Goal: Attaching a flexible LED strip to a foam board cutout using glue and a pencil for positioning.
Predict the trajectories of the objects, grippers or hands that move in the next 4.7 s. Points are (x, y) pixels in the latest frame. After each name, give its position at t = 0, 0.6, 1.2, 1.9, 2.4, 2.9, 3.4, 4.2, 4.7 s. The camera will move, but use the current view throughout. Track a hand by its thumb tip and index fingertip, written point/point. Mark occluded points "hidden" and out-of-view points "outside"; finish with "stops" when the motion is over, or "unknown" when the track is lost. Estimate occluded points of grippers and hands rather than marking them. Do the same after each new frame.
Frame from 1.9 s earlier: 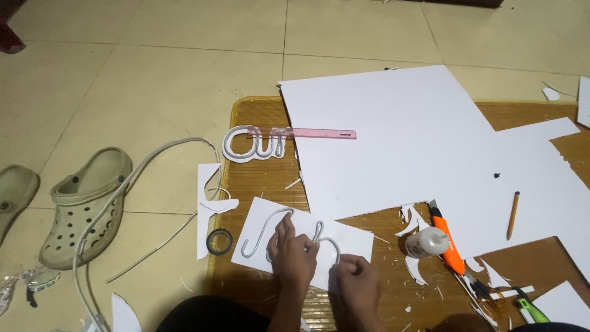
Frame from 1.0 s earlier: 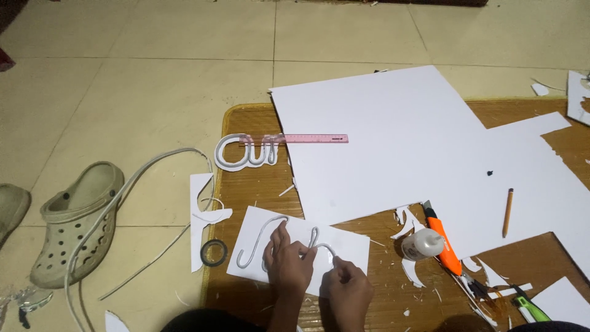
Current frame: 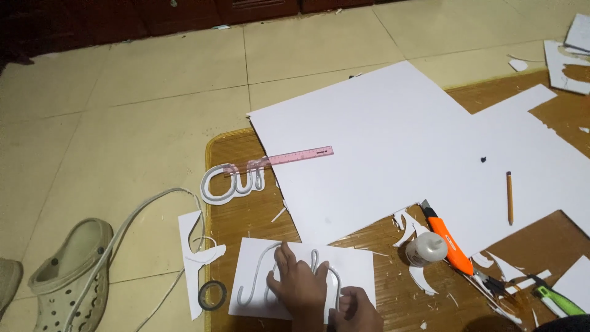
left hand: (325, 265)/(303, 273) (328, 263)/(309, 280) (328, 267)/(307, 278) (328, 283)/(309, 283) (334, 301)/(310, 282) (334, 299)/(309, 278) (331, 299)/(308, 279) (317, 286)/(301, 280) outside/(336, 314)
right hand: (331, 315)/(341, 297) (334, 316)/(339, 305) (333, 324)/(331, 313) outside/(332, 331) outside/(326, 325) (347, 328)/(338, 327) (340, 320)/(340, 323) (357, 315)/(352, 319) (356, 310)/(354, 312)

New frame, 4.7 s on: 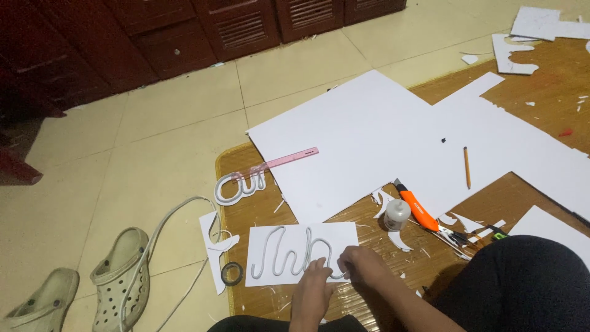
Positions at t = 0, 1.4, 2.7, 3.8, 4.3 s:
translucent white glue bottle: (395, 214) (400, 215) (358, 293) (354, 295) (354, 296)
left hand: (329, 290)/(330, 276) (329, 271)/(328, 277) stops
right hand: (347, 272)/(345, 273) (381, 221)/(417, 210) (353, 313)/(369, 288) (352, 311)/(364, 288) (351, 313)/(364, 287)

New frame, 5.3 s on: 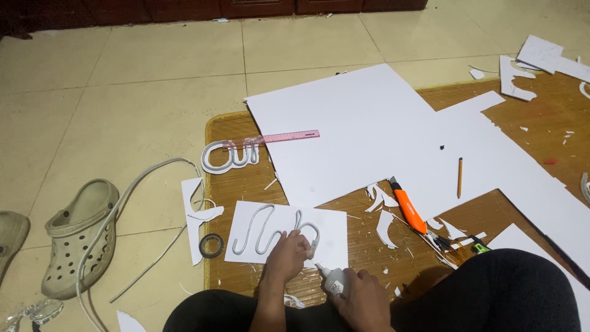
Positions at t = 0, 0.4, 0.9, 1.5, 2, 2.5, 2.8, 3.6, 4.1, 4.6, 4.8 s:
translucent white glue bottle: (336, 281) (336, 282) (335, 282) (336, 280) (367, 254) (380, 231) stops
left hand: (311, 253)/(308, 259) (311, 253)/(309, 259) (311, 253)/(308, 259) (311, 254)/(308, 259) (308, 255)/(310, 257) (306, 254)/(311, 257) (310, 249)/(308, 242) (303, 256)/(308, 254) (306, 255)/(308, 257) stops
right hand: (328, 294)/(346, 277) (330, 295)/(347, 276) (330, 296)/(347, 280) (327, 293)/(347, 279) (361, 260)/(378, 249) (365, 253)/(394, 249) (310, 267)/(308, 254) (324, 252)/(321, 253) stops

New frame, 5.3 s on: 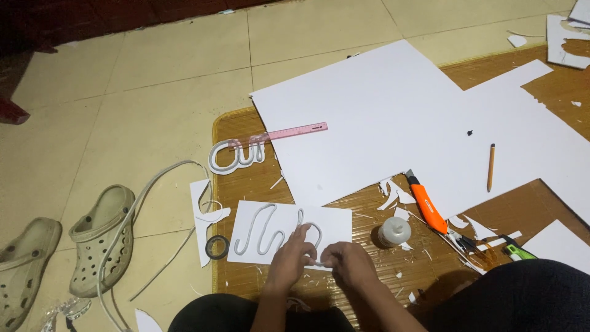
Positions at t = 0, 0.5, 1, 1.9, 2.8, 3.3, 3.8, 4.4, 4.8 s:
left hand: (311, 262)/(310, 267) (308, 248)/(311, 255) (310, 255)/(312, 234) (307, 260)/(312, 255) (320, 268)/(304, 225) (323, 268)/(303, 223) (321, 267)/(293, 215) (328, 269)/(283, 222) (323, 267)/(285, 222)
right hand: (329, 261)/(325, 264) (321, 260)/(323, 268) (324, 260)/(321, 264) (322, 259)/(316, 257) (325, 259)/(325, 259) (323, 259)/(324, 260) (330, 254)/(322, 255) (311, 241)/(324, 244) (331, 205)/(331, 215)

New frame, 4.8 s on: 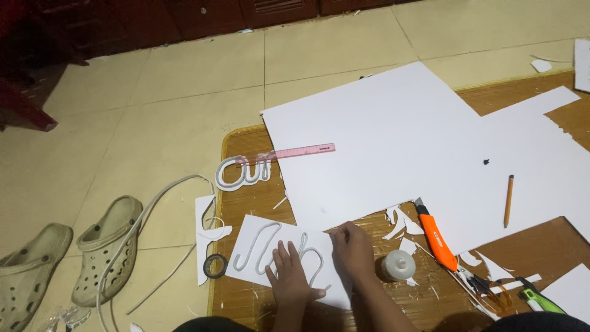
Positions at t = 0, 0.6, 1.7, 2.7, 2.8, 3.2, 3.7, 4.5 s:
left hand: (325, 295)/(289, 244) (327, 296)/(289, 245) (326, 292)/(290, 245) (326, 288)/(291, 242) (325, 288)/(292, 242) (323, 286)/(293, 241) (320, 292)/(302, 239) (302, 277)/(300, 243)
right hand: (336, 232)/(335, 242) (337, 246)/(335, 250) (355, 226)/(361, 224) unknown

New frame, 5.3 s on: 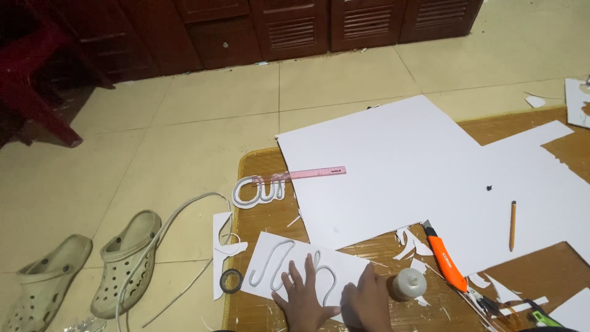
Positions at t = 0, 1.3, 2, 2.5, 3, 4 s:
small white rectangular foam board: (305, 277) (343, 181) (512, 250) (437, 184) (326, 211) (310, 284)
flexible LED strip bent into cursive letters: (294, 271) (325, 172) (382, 168) (388, 155) (317, 204) (303, 283)
left hand: (340, 309)/(308, 255) (208, 197)/(222, 174) (187, 205)/(204, 155) (154, 212)/(194, 210) outside unknown
right hand: (350, 286)/(364, 271) (491, 153)/(478, 127) outside outside (420, 190)/(420, 172) unknown

